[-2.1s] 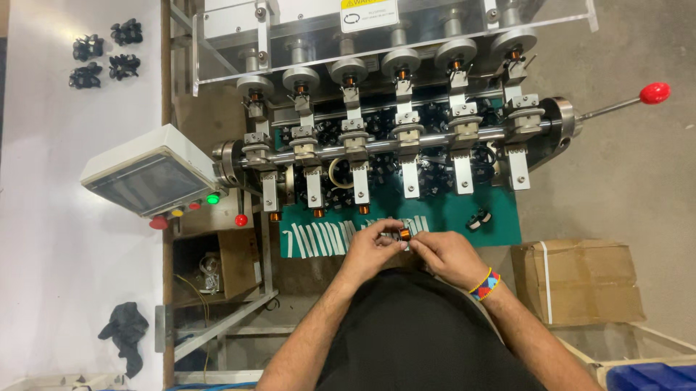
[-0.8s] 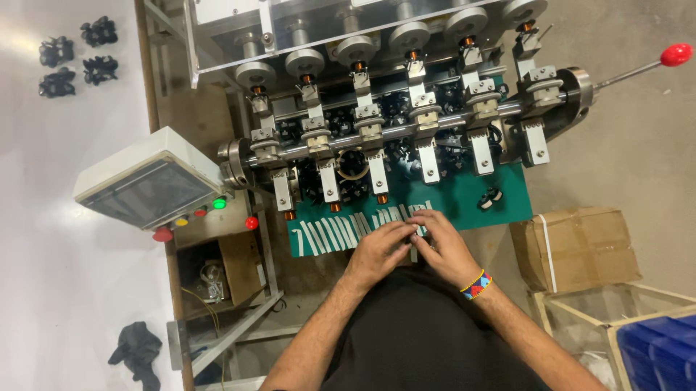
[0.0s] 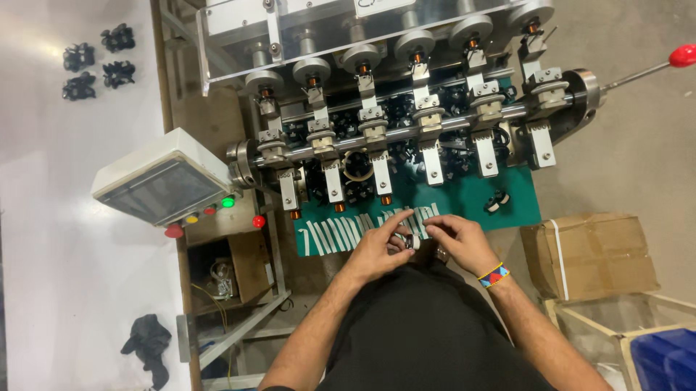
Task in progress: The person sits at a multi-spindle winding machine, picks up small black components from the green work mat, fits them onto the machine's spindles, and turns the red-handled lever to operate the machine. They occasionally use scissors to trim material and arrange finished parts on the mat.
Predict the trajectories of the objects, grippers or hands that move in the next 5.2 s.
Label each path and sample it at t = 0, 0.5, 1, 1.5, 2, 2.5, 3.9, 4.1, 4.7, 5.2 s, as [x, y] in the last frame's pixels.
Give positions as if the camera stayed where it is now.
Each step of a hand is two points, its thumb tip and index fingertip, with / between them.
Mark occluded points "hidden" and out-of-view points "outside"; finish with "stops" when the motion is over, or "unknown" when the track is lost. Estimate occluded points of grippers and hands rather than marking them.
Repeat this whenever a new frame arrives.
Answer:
black bobbin with copper coil: [411, 241] [447, 242] [487, 205] stops
black bobbin with copper coil: [386, 200] [386, 200] [386, 200] [386, 200] [389, 244] [408, 239] [424, 220] [404, 223] [396, 232] [419, 231]
white tape strip: [415, 241] [444, 243] [485, 206] hidden hidden hidden hidden hidden hidden hidden
white tape strip: hidden [437, 215] [437, 215] [437, 215] [437, 215] [437, 215] [431, 246] [416, 233] [404, 229] [418, 232]
left hand: [410, 253]/[409, 214] [441, 241]/[431, 224] [379, 185]/[371, 177] [393, 223]/[397, 223] [393, 254]/[401, 232] [408, 248]/[408, 230] [420, 241]/[422, 216] [408, 235]/[407, 215] [399, 247]/[404, 220] [424, 240]/[423, 228]
right hand: [428, 228]/[425, 220] [453, 252]/[446, 232] [478, 214]/[488, 208] [392, 205]/[386, 208] [409, 231]/[410, 257] [424, 228]/[426, 230] [426, 230]/[425, 217] [423, 252]/[420, 249] [419, 225]/[417, 216] [435, 244]/[428, 225]

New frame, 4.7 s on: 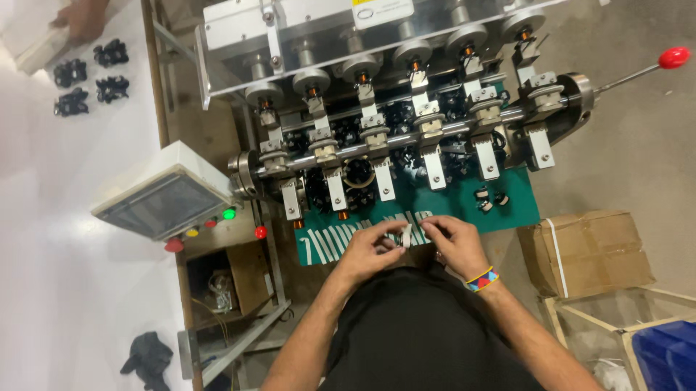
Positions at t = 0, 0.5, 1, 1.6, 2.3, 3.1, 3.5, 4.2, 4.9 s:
black bobbin with copper coil: [400, 238] [422, 236] [472, 212] stops
black bobbin with copper coil: [343, 215] [343, 215] [343, 215] [343, 216] [392, 242] [433, 219] [402, 237] [404, 233] [395, 224]
white tape strip: hidden hidden [433, 225] [433, 225] [433, 225] [433, 225] [432, 225] [418, 262] [407, 240]
left hand: [402, 253]/[406, 225] [426, 244]/[424, 232] [342, 198]/[327, 189] [359, 231]/[363, 232] [393, 253]/[397, 232] [425, 231]/[416, 215] [404, 245]/[395, 230] [406, 248]/[404, 217] [397, 234]/[394, 213]
right hand: [422, 229]/[419, 221] [438, 248]/[430, 229] [464, 215]/[469, 208] [343, 214]/[340, 219] [408, 231]/[411, 257] [433, 250]/[437, 257] [424, 216]/[421, 204] [413, 237]/[412, 223] [416, 242]/[413, 256]

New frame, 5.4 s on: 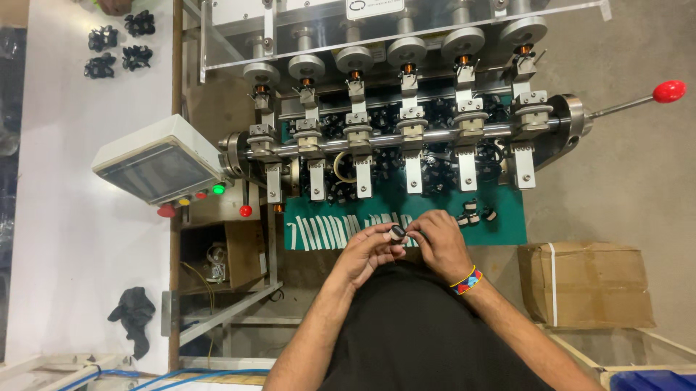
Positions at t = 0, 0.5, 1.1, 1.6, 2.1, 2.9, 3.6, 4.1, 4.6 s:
black bobbin with copper coil: [397, 234] [403, 239] [374, 240] [375, 229] [425, 249] [472, 221] stops
black bobbin with copper coil: [277, 207] [277, 207] [277, 207] [277, 207] [277, 207] [277, 207] [291, 238] [333, 221] [374, 223]
white tape strip: [395, 235] [408, 237] [394, 233] [381, 229] [425, 247] hidden hidden hidden hidden
left hand: [385, 234]/[396, 227] [402, 254]/[393, 206] [377, 252]/[381, 223] [382, 239]/[384, 219] [402, 242]/[404, 245] [263, 203]/[263, 201] [297, 246]/[293, 230] [350, 235]/[354, 217] [380, 233]/[378, 215]
right hand: [411, 234]/[411, 229] [421, 230]/[417, 224] [388, 239]/[384, 232] [385, 248]/[386, 216] [425, 253]/[430, 245] [388, 245]/[388, 231] [317, 226]/[321, 249] [371, 242]/[368, 256] [384, 248]/[390, 255]

